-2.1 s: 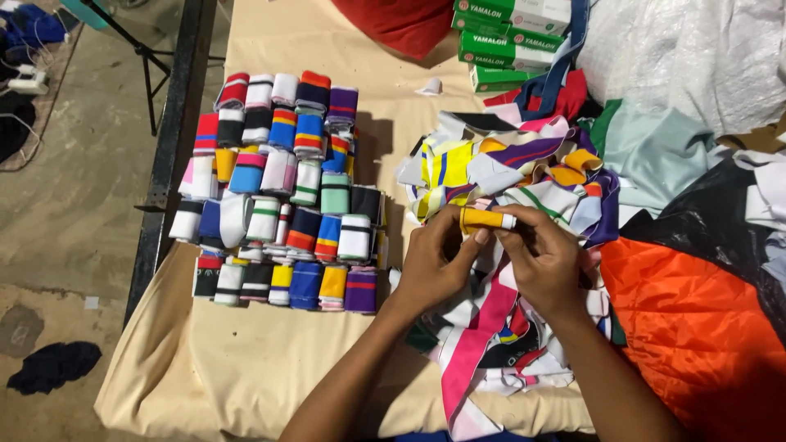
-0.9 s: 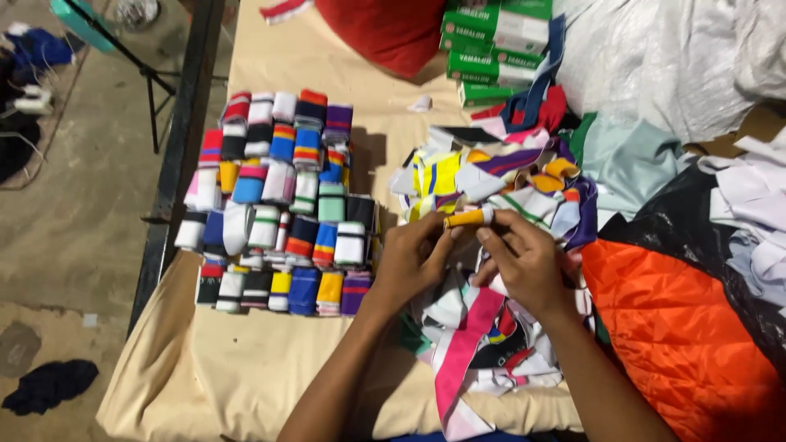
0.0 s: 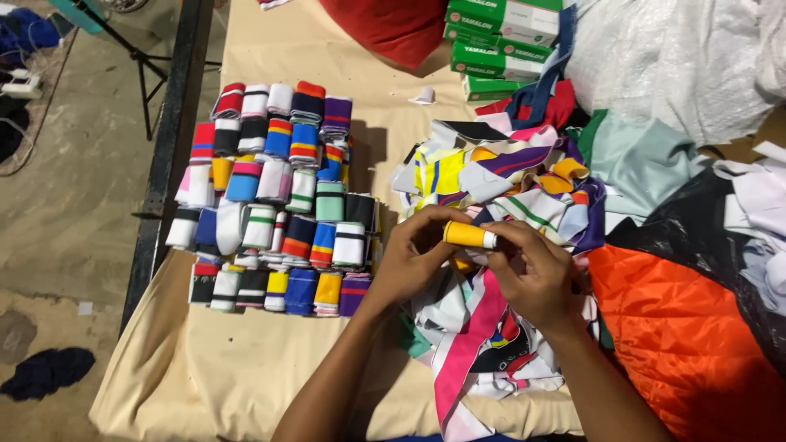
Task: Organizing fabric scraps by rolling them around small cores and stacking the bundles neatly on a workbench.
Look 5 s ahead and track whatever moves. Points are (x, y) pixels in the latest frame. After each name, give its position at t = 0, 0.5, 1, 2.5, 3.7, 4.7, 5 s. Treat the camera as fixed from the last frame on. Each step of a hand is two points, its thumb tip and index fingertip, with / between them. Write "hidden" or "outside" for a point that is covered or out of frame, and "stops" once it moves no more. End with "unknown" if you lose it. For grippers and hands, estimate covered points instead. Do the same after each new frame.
yellow fabric strip with white edge: (468, 235) (477, 234) (479, 227) (484, 234) (463, 235) (384, 290) (341, 303)
left hand: (460, 239)/(468, 214) (467, 233)/(470, 215) (470, 233)/(468, 216) (457, 226)/(467, 206) (466, 235)/(464, 228) (386, 298)/(381, 284) (298, 313)/(291, 307)
right hand: (494, 242)/(487, 229) (511, 231)/(492, 217) (485, 237)/(482, 218) (497, 235)/(486, 217) (475, 237)/(465, 230) (412, 293)/(410, 274) (356, 303)/(349, 277)

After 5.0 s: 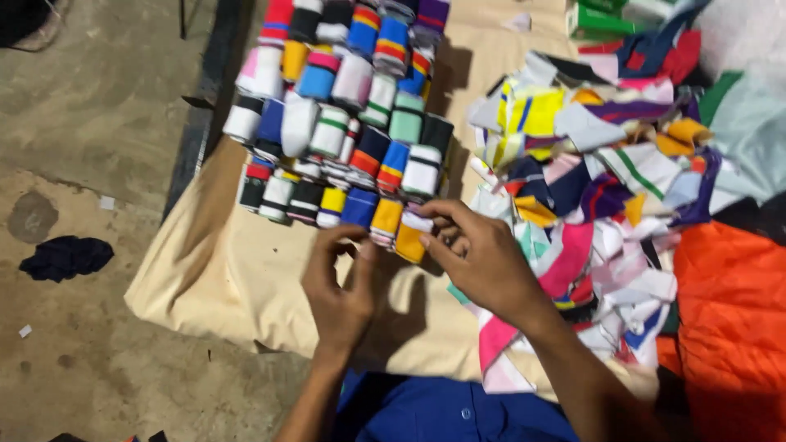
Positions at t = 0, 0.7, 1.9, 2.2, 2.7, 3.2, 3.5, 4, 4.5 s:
white fabric strip with black stripe: hidden hidden (624, 215) (625, 203) (619, 195) (683, 198) (718, 248) (690, 155) (716, 178)
left hand: (367, 239)/(360, 232) (393, 263)/(401, 244) (583, 253)/(580, 239) (570, 253)/(574, 244) (605, 244)/(602, 165) (610, 253)/(623, 193) (680, 314)/(730, 269) (640, 212)/(785, 179) (638, 132)/(648, 115)
right hand: (426, 241)/(422, 212) (415, 231)/(410, 216) (656, 214)/(667, 192) (675, 192)/(670, 177) (652, 203)/(616, 214) outside/(775, 201) outside/(783, 165) (719, 234)/(630, 205) (774, 270)/(763, 258)

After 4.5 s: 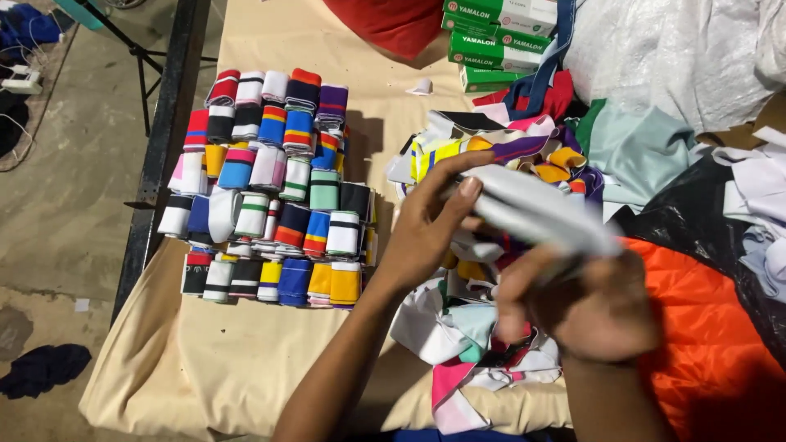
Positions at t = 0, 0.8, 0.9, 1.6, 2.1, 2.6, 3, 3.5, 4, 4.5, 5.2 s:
white fabric strip with black stripe: (538, 211) (509, 213) (528, 232) (538, 250) (494, 200) (467, 194) (474, 199) (482, 208) (482, 220) (478, 222) (476, 221)
left hand: (473, 183)/(493, 162) (522, 184)/(501, 122) (519, 181)/(503, 131) (527, 285)/(537, 264) (494, 235)/(492, 170) (461, 230)/(461, 189) (458, 227)/(463, 207) (461, 230)/(466, 220) (461, 229)/(464, 215) (467, 233)/(468, 216) (465, 232)/(471, 221)
right hand: (596, 282)/(571, 277) (503, 283)/(518, 314) (538, 287)/(496, 262) (571, 184)/(597, 238) (518, 231)/(516, 198) (476, 227)/(473, 216) (480, 226)/(475, 223) (485, 239)/(480, 226) (494, 229)/(487, 224) (488, 231)/(484, 222) (478, 232)/(472, 230)

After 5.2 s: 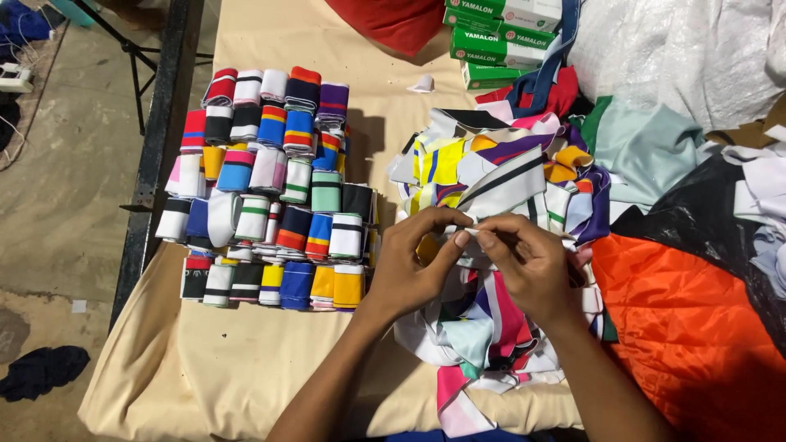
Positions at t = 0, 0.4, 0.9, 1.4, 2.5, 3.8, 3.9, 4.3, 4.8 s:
white fabric strip with black stripe: (479, 221) (480, 220) (478, 226) (481, 232) (469, 241) (473, 242) (474, 242) (474, 241) (476, 235)

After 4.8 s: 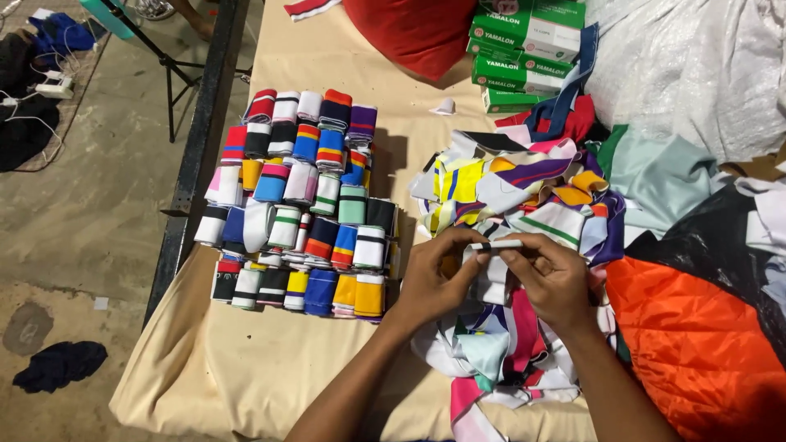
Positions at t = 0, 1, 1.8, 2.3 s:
left hand: (487, 254)/(487, 240) (480, 257)/(489, 245) (473, 247)/(486, 240) (482, 247)/(479, 229)
right hand: (503, 247)/(497, 241) (508, 254)/(500, 242) (513, 253)/(504, 243) (521, 247)/(500, 235)

